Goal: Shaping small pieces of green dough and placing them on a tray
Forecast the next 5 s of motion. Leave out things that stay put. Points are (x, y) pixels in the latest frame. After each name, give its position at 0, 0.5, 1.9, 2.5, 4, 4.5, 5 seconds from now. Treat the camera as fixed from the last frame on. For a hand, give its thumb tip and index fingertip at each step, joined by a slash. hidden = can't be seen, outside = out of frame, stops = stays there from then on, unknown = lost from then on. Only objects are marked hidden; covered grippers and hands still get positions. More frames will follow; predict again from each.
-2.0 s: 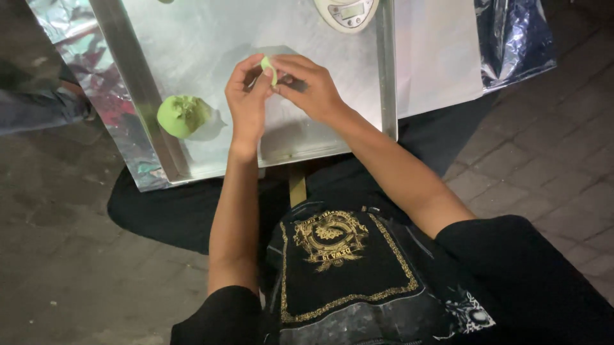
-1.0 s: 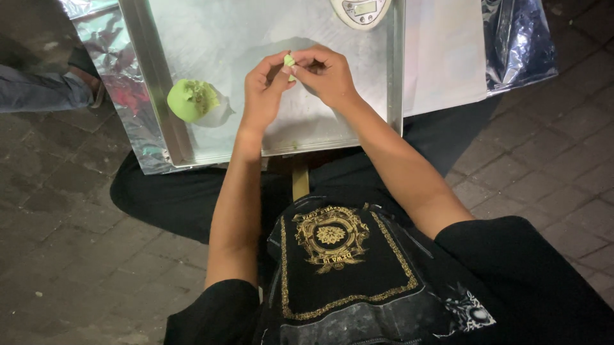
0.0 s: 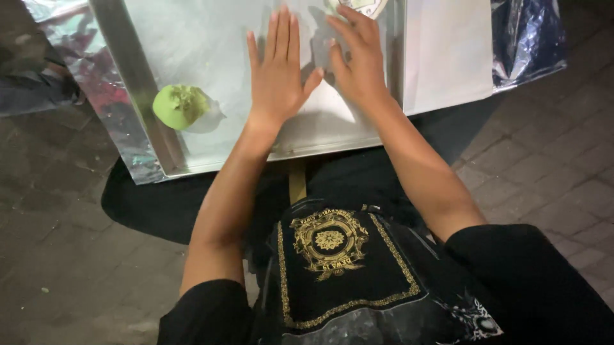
small piece of green dough: (290, 51) (298, 40) (287, 67) (287, 74) (287, 46) (270, 78) (279, 76)
left hand: (326, 62)/(295, 15) (322, 78)/(294, 22) (292, 76)/(286, 59) (293, 78)/(293, 71) (286, 59)/(279, 37) (249, 59)/(265, 36) (277, 86)/(276, 43)
right hand: (335, 40)/(326, 19) (345, 33)/(340, 16) (293, 67)/(293, 53) (295, 60)/(305, 77) (295, 56)/(290, 36) (279, 87)/(269, 68) (293, 47)/(289, 8)

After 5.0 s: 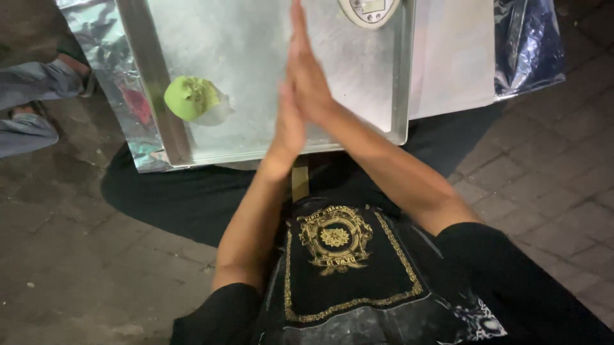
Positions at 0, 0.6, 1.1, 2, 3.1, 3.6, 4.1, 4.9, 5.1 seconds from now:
small piece of green dough: (285, 71) (297, 68) (288, 51) hidden hidden hidden hidden hidden (295, 40)
left hand: (284, 80)/(284, 39) (277, 82)/(242, 33) (283, 64)/(282, 50) (280, 63)/(269, 37) unknown
right hand: (301, 42)/(298, 5) (278, 51)/(281, 24) (288, 53)/(287, 35) (282, 81)/(278, 45) (332, 51)/(331, 24) (327, 50)/(324, 30) (294, 71)/(286, 54) (299, 44)/(296, 47) (300, 38)/(297, 40)

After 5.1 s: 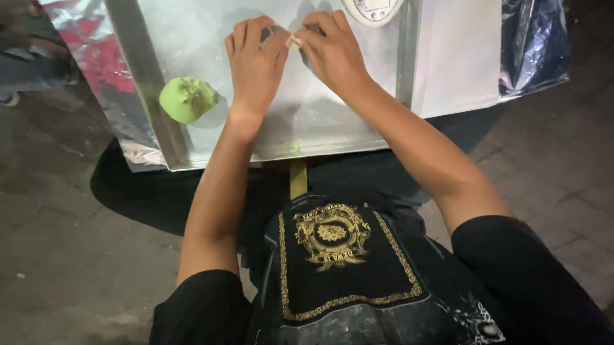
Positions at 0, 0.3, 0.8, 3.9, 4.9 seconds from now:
small piece of green dough: (292, 39) (293, 35) (290, 31) hidden (252, 18)
left hand: (284, 43)/(286, 35) (287, 44)/(288, 31) (285, 36)/(284, 18) unknown
right hand: (297, 37)/(295, 40) (300, 34)/(292, 23) (294, 30)/(287, 13) outside outside

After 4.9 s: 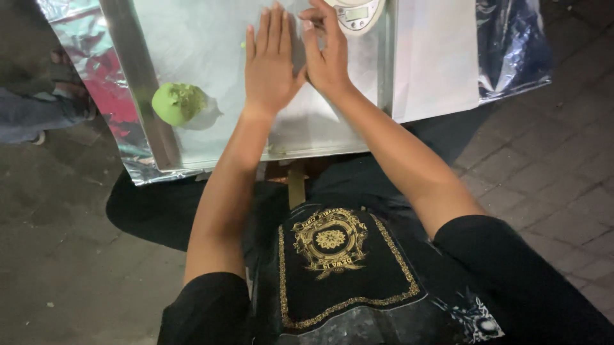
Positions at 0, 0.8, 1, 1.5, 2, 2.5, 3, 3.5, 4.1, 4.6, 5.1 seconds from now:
small piece of green dough: (246, 45) (243, 49) (251, 73) (246, 57) (283, 54) (278, 81) (262, 73) (274, 49) hidden hidden (276, 72)
left hand: (315, 63)/(285, 15) (314, 73)/(282, 22) (312, 115)/(281, 66) (314, 88)/(284, 38) (305, 58)/(276, 5) (300, 111)/(273, 65) (270, 100)/(248, 64) (311, 79)/(275, 32) (313, 62)/(287, 15) (315, 63)/(293, 17) (261, 86)/(240, 58)
right hand: (309, 22)/(309, 0) (317, 23)/(314, 1) (316, 23)/(312, 1) (319, 23)/(314, 0) (316, 25)/(313, 2) (309, 24)/(308, 2) (282, 67)/(275, 48) (310, 59)/(302, 35) (319, 50)/(311, 32) (319, 51)/(308, 38) (288, 73)/(287, 53)

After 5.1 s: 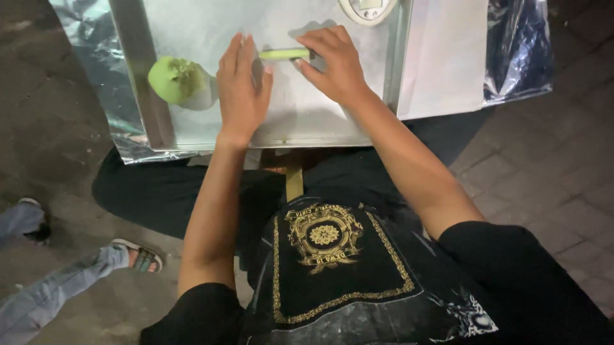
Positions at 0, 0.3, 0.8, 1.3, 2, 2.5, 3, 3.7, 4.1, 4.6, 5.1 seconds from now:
small piece of green dough: (285, 55) (281, 52) (284, 59) (290, 58) (288, 62) (285, 54) (287, 67) (285, 69) (284, 68) (283, 67) (278, 55)
left hand: (268, 68)/(248, 36) (262, 70)/(242, 41) (272, 71)/(271, 58) (284, 55)/(284, 58) (282, 54)/(280, 49) (279, 44)/(282, 38) (282, 46)/(282, 41) (280, 45)/(282, 35) (278, 45)/(282, 34) (277, 43)/(280, 31) (269, 38)/(270, 23)
right hand: (297, 57)/(298, 35) (301, 63)/(313, 33) (301, 55)/(299, 37) (299, 43)/(298, 24) (297, 39)/(294, 40) (290, 35)/(289, 34) (289, 49)/(286, 34) (284, 46)/(279, 29) (285, 46)/(285, 38) (278, 43)/(281, 43) (284, 44)/(281, 29)

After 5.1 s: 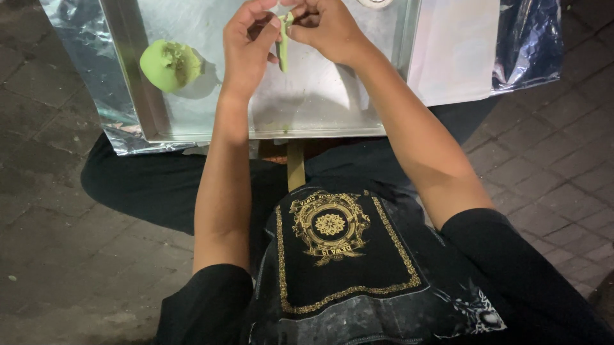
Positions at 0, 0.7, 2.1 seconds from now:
left hand: (275, 23)/(277, 6) (280, 28)/(284, 13) (276, 24)/(281, 29)
right hand: (290, 29)/(287, 13) (288, 29)/(291, 26) (293, 32)/(296, 29)

